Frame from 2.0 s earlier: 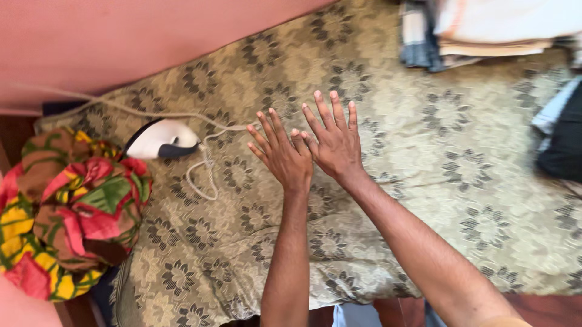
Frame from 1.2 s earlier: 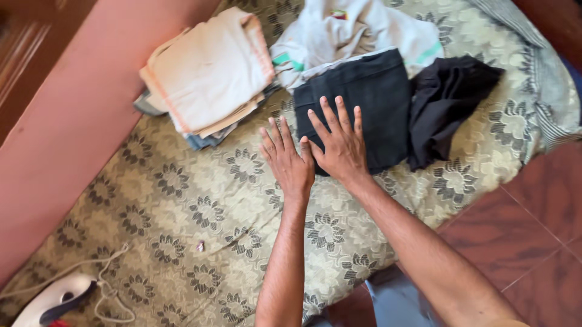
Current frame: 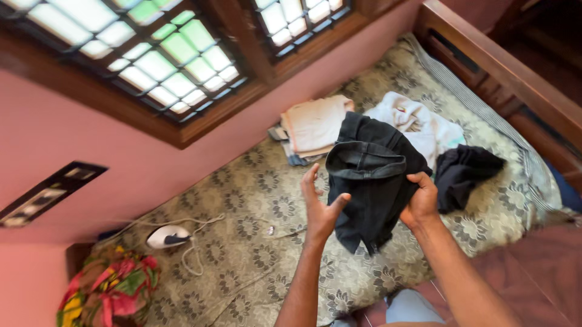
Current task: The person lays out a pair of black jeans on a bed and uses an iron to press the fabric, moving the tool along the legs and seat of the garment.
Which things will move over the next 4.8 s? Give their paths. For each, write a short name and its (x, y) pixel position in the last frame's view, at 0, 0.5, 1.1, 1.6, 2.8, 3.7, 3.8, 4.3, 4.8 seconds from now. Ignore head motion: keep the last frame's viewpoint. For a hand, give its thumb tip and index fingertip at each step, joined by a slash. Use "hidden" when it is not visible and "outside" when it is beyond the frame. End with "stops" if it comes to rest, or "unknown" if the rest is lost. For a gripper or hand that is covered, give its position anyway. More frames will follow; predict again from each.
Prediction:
black jeans: (371, 182) (288, 221) (284, 249) (265, 222) (294, 272) (291, 265) (289, 260) (283, 256) (288, 262)
left hand: (340, 190)/(319, 174) (219, 193)/(233, 185) (287, 242)/(264, 206) (213, 202)/(224, 181) (258, 240)/(260, 232) (249, 217)/(251, 211) (252, 214)/(254, 209) (221, 233)/(221, 218) (259, 243)/(239, 220)
right hand: (411, 175)/(389, 161) (340, 184)/(313, 178) (265, 185)/(245, 181) (305, 219)/(301, 207) (296, 247)/(289, 209) (296, 227)/(287, 230) (285, 239)/(277, 241) (284, 239)/(276, 232) (283, 224)/(271, 207)

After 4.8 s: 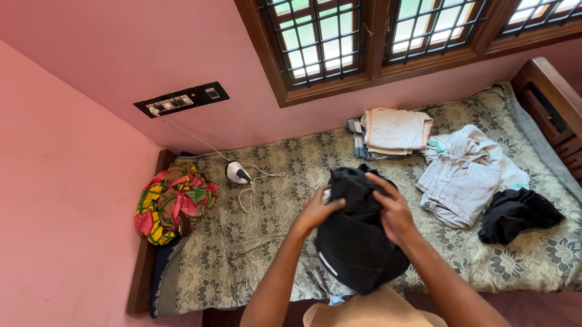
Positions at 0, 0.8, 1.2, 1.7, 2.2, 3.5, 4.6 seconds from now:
black jeans: (357, 232) (365, 223) (357, 211) (356, 225) (356, 230) (353, 245) (350, 233)
left hand: (345, 203)/(329, 184) (348, 206)/(335, 179) (321, 179)/(328, 174) (351, 204)/(349, 196) (330, 188)/(324, 191) (352, 205)/(350, 209) (333, 186)/(346, 188)
right hand: (375, 194)/(369, 179) (377, 197)/(372, 178) (391, 191)/(392, 180) (361, 223)/(357, 217) (375, 197)/(368, 196) (364, 234)/(364, 236) (374, 206)/(371, 203)

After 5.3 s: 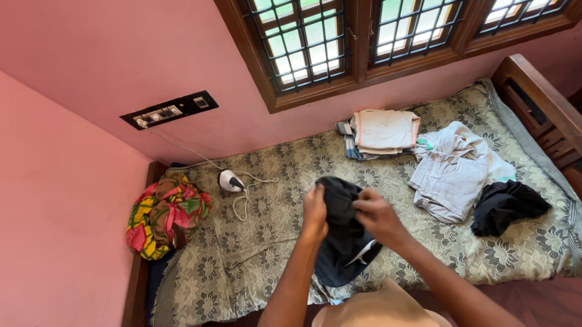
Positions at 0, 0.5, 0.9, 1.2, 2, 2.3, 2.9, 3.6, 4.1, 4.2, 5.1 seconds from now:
black jeans: (345, 232) (346, 233) (344, 233) (344, 232) (350, 231) (340, 222) (334, 225) (312, 175) (348, 201) (360, 212) (345, 216)
left hand: (320, 186)/(330, 184) (340, 190)/(337, 192) (328, 184)/(337, 187) (322, 177)/(330, 186) (358, 201)/(343, 194) (327, 173)/(334, 176) (313, 149)/(308, 165) (283, 132)/(289, 125) (329, 174)/(318, 176) (358, 204)/(340, 198) (315, 188)/(303, 170)
right hand: (356, 213)/(353, 204) (354, 187)/(351, 180) (358, 217)/(356, 206) (353, 215)/(355, 210) (374, 183)/(361, 181) (372, 183)/(359, 179) (342, 199)/(343, 191) (335, 231)/(342, 199) (352, 162)/(350, 172) (353, 155)/(350, 165) (380, 188)/(370, 165)

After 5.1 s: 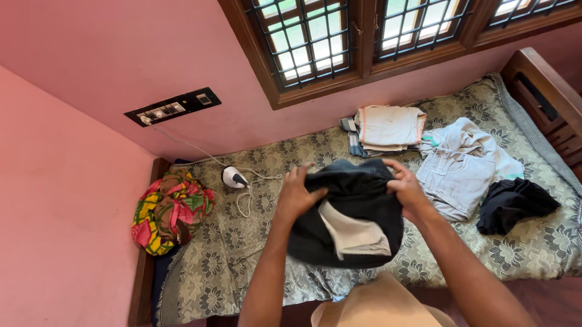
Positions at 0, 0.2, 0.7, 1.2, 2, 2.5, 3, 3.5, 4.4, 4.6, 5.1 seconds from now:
black jeans: (350, 213) (360, 207) (337, 228) (338, 227) (361, 200) (361, 205) (342, 212) (345, 218) (349, 204) (348, 206) (346, 212)
left hand: (321, 184)/(310, 166) (305, 190)/(308, 180) (333, 187)/(339, 180) (313, 176)/(318, 172) (325, 197)/(327, 193) (335, 191)/(332, 179) (321, 176)/(329, 169) (311, 171)/(313, 171) (325, 195)/(328, 181) (325, 199)/(326, 178) (323, 199)/(321, 179)
right hand: (387, 188)/(377, 164) (394, 180)/(385, 160) (345, 225)/(340, 222) (346, 218)/(343, 214) (388, 158)/(382, 158) (378, 156)/(377, 165) (351, 206)/(356, 194) (368, 184)/(363, 184) (377, 181)/(371, 179) (377, 180)/(385, 168) (361, 192)/(357, 186)

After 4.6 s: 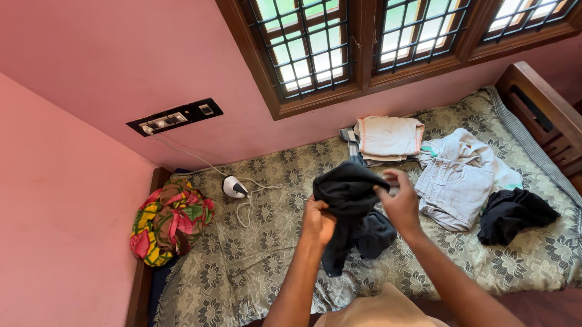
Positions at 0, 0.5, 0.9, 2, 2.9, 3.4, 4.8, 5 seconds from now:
black jeans: (350, 213) (349, 219) (356, 220) (345, 228) (350, 220) (346, 230) (337, 231) (338, 229)
left hand: (328, 206)/(328, 186) (325, 206)/(323, 186) (336, 200)/(329, 191) (316, 181)/(323, 180) (334, 216)/(325, 213) (331, 213)/(328, 205) (319, 186)/(326, 191) (322, 182)/(326, 193)
right hand: (379, 187)/(386, 175) (363, 199)/(359, 193) (371, 177)/(366, 175) (354, 201)/(354, 198) (369, 181)/(371, 174) (349, 215)/(354, 205) (337, 228)/(338, 205) (344, 208)/(343, 199)

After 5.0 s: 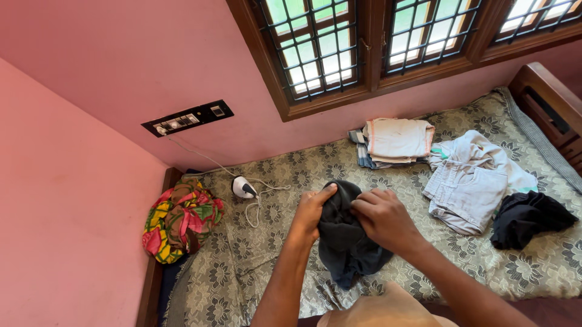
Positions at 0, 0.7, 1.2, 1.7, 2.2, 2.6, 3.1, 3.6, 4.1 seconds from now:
black jeans: (347, 234) (363, 226) (349, 236) (355, 226) (356, 225) (343, 221) (356, 203) (326, 199) (329, 183)
left hand: (332, 187)/(336, 198) (370, 233)/(345, 201) (327, 190)/(337, 189) (334, 188)/(317, 185) (342, 194)/(341, 186) (312, 146)/(313, 146) (342, 189)/(326, 193) (299, 146)/(308, 154) (315, 140)/(311, 123)
right hand: (354, 214)/(354, 205) (379, 181)/(376, 178) (349, 223)/(350, 206) (394, 179)/(389, 171) (397, 167)/(390, 161) (371, 208)/(370, 160) (386, 152)/(372, 153) (342, 213)/(342, 197) (343, 190)/(337, 188)

